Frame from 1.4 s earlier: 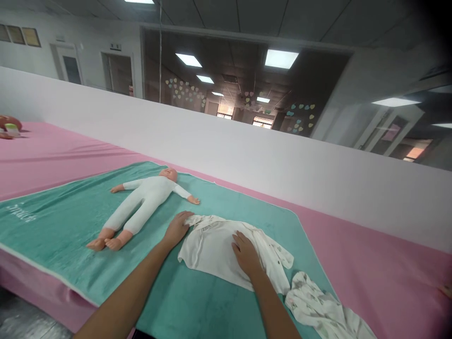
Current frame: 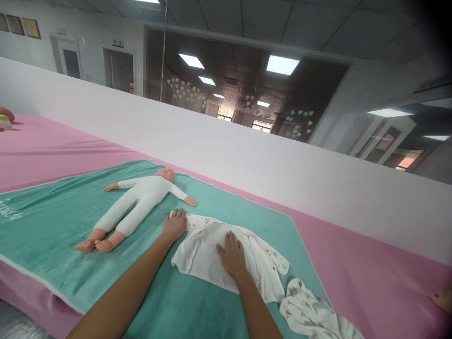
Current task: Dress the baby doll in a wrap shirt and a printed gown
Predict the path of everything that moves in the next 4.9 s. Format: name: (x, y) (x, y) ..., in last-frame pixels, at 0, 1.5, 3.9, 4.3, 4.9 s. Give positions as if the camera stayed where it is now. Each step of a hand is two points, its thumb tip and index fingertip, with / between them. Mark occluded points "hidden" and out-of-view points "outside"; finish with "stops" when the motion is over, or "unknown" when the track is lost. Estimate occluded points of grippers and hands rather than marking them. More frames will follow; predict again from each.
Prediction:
baby doll with white body: (148, 192) (148, 192) (141, 249) (242, 268) (240, 270)
white baby wrap shirt: (220, 250) (224, 255) (210, 290) (210, 290) (210, 262)
left hand: (184, 218)/(187, 213) (218, 248)/(222, 236) (122, 266)/(139, 231) (240, 293)/(229, 251) (205, 232)/(206, 227)
right hand: (220, 245)/(228, 234) (222, 249)/(224, 238) (176, 227)/(176, 223) (269, 267)/(253, 259) (271, 262)/(269, 282)

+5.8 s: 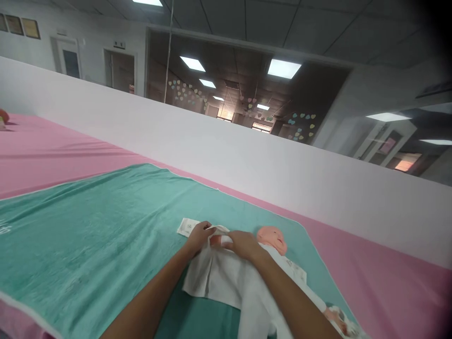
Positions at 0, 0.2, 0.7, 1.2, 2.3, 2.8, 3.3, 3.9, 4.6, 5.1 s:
baby doll with white body: (260, 287) (256, 286) (264, 283) (243, 258) (244, 262) (240, 263) (243, 266) (243, 270) (230, 269) (229, 267)
white baby wrap shirt: (220, 271) (221, 272) (224, 276) (213, 266) (236, 257) (246, 253) (262, 269) (243, 249) (270, 282) (271, 284)
left hand: (215, 229)/(214, 233) (224, 235)/(224, 239) (223, 237)/(223, 242) (216, 226)/(218, 226) unknown
right hand: (224, 244)/(229, 242) (225, 243)/(227, 241) (286, 287)/(281, 283) (256, 266)/(264, 245) (251, 264)/(250, 245) (255, 261)/(252, 245) (257, 263)/(254, 246) (258, 265)/(254, 246) (281, 263)/(279, 263) (305, 258)/(283, 255)

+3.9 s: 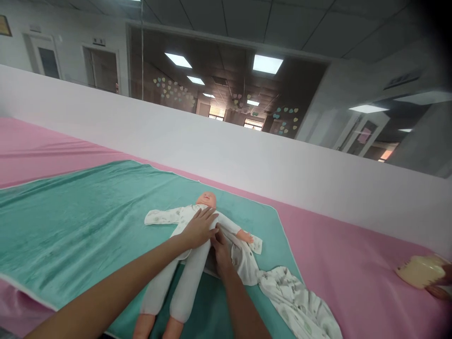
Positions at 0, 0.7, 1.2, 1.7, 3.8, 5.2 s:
baby doll with white body: (199, 240) (191, 243) (191, 242) hidden (161, 246) (161, 246)
white baby wrap shirt: (191, 218) (223, 248) (222, 248) (220, 249) (207, 233) (161, 242)
printed white baby pants: (297, 301) (297, 301) (297, 301) (297, 301) (297, 301) (213, 278)
left hand: (216, 230)/(220, 217) (230, 225)/(235, 223) (225, 229)/(230, 227) unknown
right hand: (212, 236)/(215, 222) (240, 237)/(241, 238) (258, 229)/(243, 230) (232, 241)/(231, 224) (240, 258)/(241, 255) (189, 283)/(197, 240)

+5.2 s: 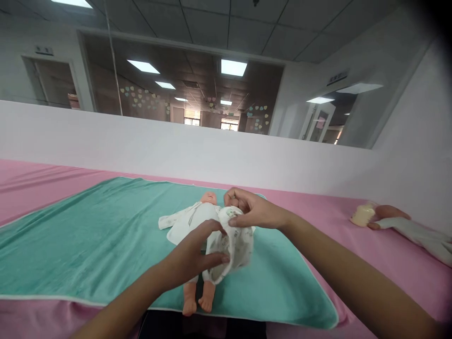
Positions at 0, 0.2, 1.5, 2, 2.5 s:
printed white baby pants: (232, 245) (218, 239) (205, 306) (200, 308) (219, 305)
left hand: (223, 257)/(227, 225) (229, 284)/(230, 224) (207, 253)/(209, 262) (200, 254)/(213, 263) (210, 310)/(211, 324)
right hand: (232, 223)/(227, 208) (216, 200)/(213, 185) (235, 298)/(225, 292) (224, 322)/(198, 330) (249, 274)/(224, 271)

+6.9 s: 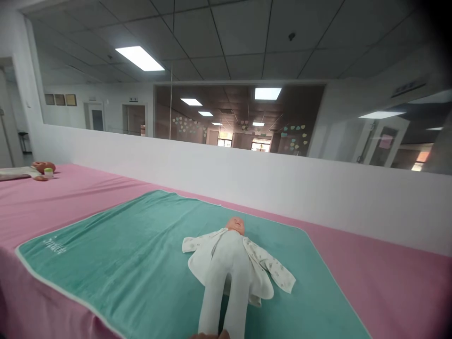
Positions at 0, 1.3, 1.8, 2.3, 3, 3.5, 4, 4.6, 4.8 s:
baby doll with white body: (230, 259) hidden hidden (233, 256) (236, 258) (234, 252) (236, 250) (230, 251) (227, 254)
printed white baby pants: hidden hidden hidden (235, 338) (229, 327) (227, 303) (239, 289) (238, 279) (245, 284)

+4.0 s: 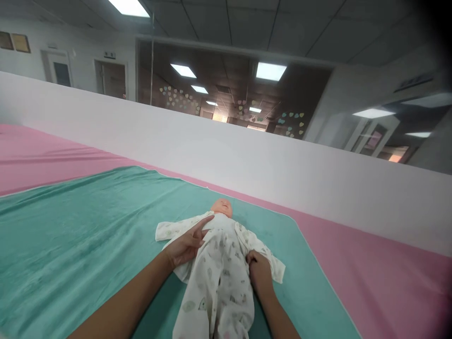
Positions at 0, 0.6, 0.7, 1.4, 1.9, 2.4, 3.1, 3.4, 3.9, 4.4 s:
baby doll with white body: (220, 240) (211, 245) (207, 248) stops
printed white baby pants: (219, 284) (219, 276) (227, 282) (214, 305) (208, 308) (215, 301) (218, 314) (209, 312) (203, 324) (212, 324)
left hand: (205, 242)/(212, 215) (207, 251)/(213, 233) (210, 263)/(220, 245) (212, 260)/(210, 258) (206, 242)/(215, 242) (209, 266)/(219, 260) (210, 264)/(219, 256) (205, 262)/(218, 243) (208, 268)/(218, 264) (206, 300)/(217, 290)
right hand: (255, 261)/(253, 263) (236, 235)/(229, 232) (250, 235)/(237, 231) (227, 251)/(220, 243) (212, 290)/(205, 267) (216, 284)/(209, 253) (224, 258)/(221, 244) (227, 256)/(225, 239) (218, 288)/(208, 261) (222, 277)/(211, 266)

